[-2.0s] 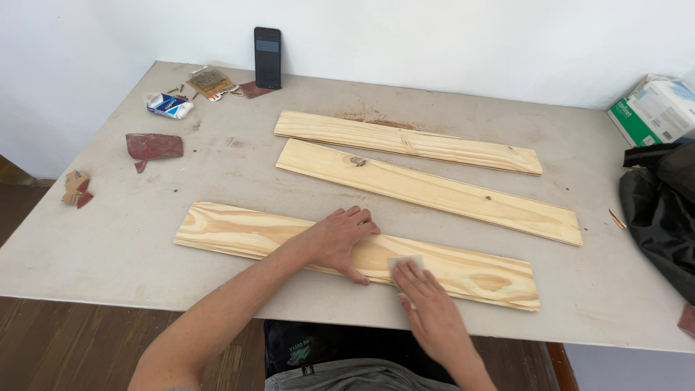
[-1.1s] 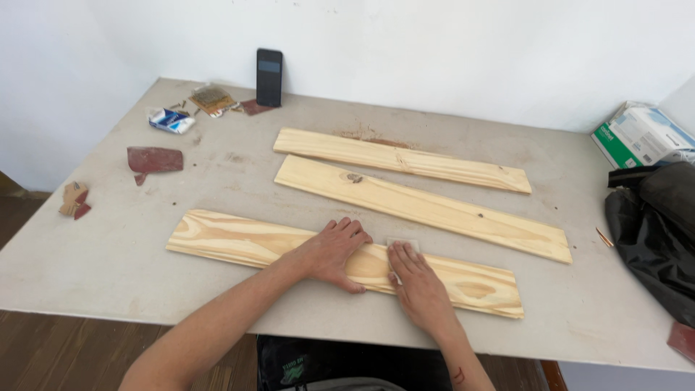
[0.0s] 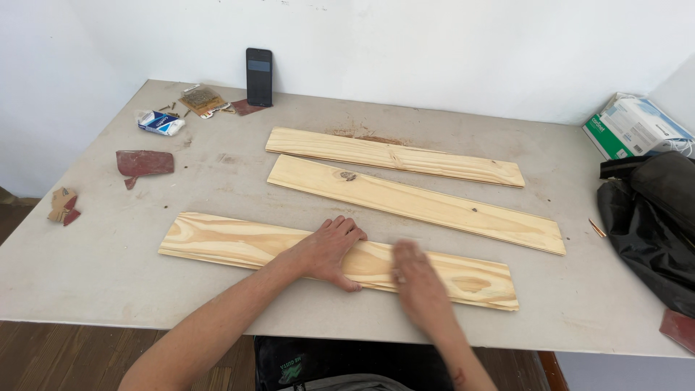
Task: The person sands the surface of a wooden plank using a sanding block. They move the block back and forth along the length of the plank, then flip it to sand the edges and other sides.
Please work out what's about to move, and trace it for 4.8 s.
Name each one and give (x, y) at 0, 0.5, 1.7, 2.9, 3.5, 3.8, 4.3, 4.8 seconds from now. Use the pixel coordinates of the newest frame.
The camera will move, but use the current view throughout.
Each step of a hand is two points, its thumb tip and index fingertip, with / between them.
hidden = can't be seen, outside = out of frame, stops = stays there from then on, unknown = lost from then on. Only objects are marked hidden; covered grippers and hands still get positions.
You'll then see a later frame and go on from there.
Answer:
pine plank with bold wavy grain: (338, 260) (340, 258) (325, 259) (320, 259) (318, 259) (306, 259) stops
pale piece of sandpaper: (408, 258) (424, 253) (402, 260) (380, 269) (376, 264) (437, 270) (397, 278) (395, 267)
right hand: (394, 273)/(397, 248) (406, 273)/(409, 246) (390, 278)/(390, 256) (375, 297)/(371, 267) (373, 290)/(367, 262) (418, 287)/(419, 260) (387, 308)/(381, 279) (377, 291)/(385, 262)

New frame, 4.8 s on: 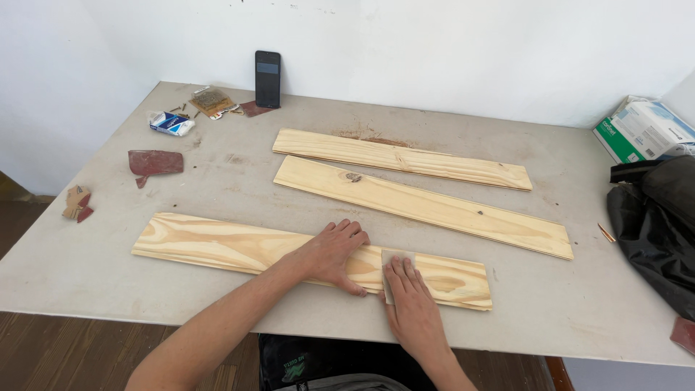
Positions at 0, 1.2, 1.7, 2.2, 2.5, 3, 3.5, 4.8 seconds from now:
pine plank with bold wavy grain: (312, 260) (310, 260) (310, 260) (311, 260) (310, 260) (310, 259) (307, 259) (292, 259)
pale piece of sandpaper: (399, 269) (409, 265) (417, 282) (418, 281) (394, 274) (389, 268) (408, 265) (453, 283)
left hand: (364, 296)/(365, 247) (364, 296)/(364, 248) (364, 296)/(364, 248) (363, 295)/(366, 247) (364, 294)/(364, 247) (363, 293)/(362, 248) (380, 302)/(383, 247) (364, 301)/(371, 251)
right hand: (380, 293)/(388, 264) (388, 287)/(390, 254) (401, 303)/(408, 278) (397, 288)/(405, 259) (378, 293)/(378, 259) (375, 283)/(375, 251) (400, 279)/(410, 249) (426, 299)/(426, 270)

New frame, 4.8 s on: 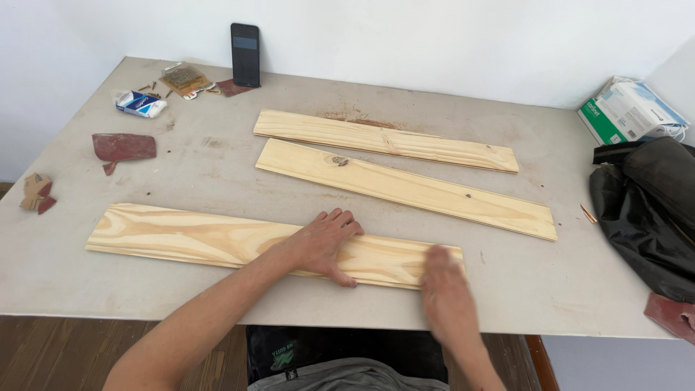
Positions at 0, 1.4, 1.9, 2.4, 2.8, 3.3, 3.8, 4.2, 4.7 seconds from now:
pale piece of sandpaper: (441, 266) (413, 272) (441, 263) (418, 261) (411, 273) (402, 280) (388, 263) (435, 265) (406, 266)
right hand: (414, 283)/(415, 254) (395, 283)/(406, 253) (420, 267)/(432, 243) (395, 274)/(401, 245) (391, 289)/(390, 258) (386, 293)/(387, 261) (376, 277)/(380, 247) (418, 271)/(417, 247) (387, 279)/(388, 249)

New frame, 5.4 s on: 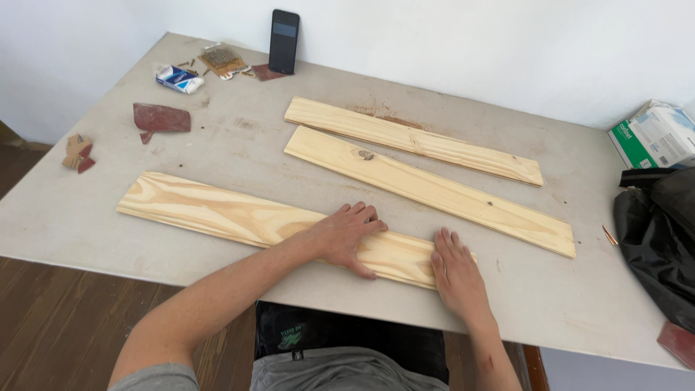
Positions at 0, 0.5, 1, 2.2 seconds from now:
pine plank with bold wavy grain: (299, 232) (293, 231) (293, 231) (364, 140)
pale piece of sandpaper: (450, 255) (482, 277) (514, 283) (514, 283)
left hand: (374, 280)/(384, 230) (371, 280)/(375, 230) (348, 276)/(366, 225) (369, 173)/(372, 127)
right hand: (429, 255)/(432, 232) (479, 282)/(472, 255) (428, 268)/(437, 231) (493, 205)/(494, 154)

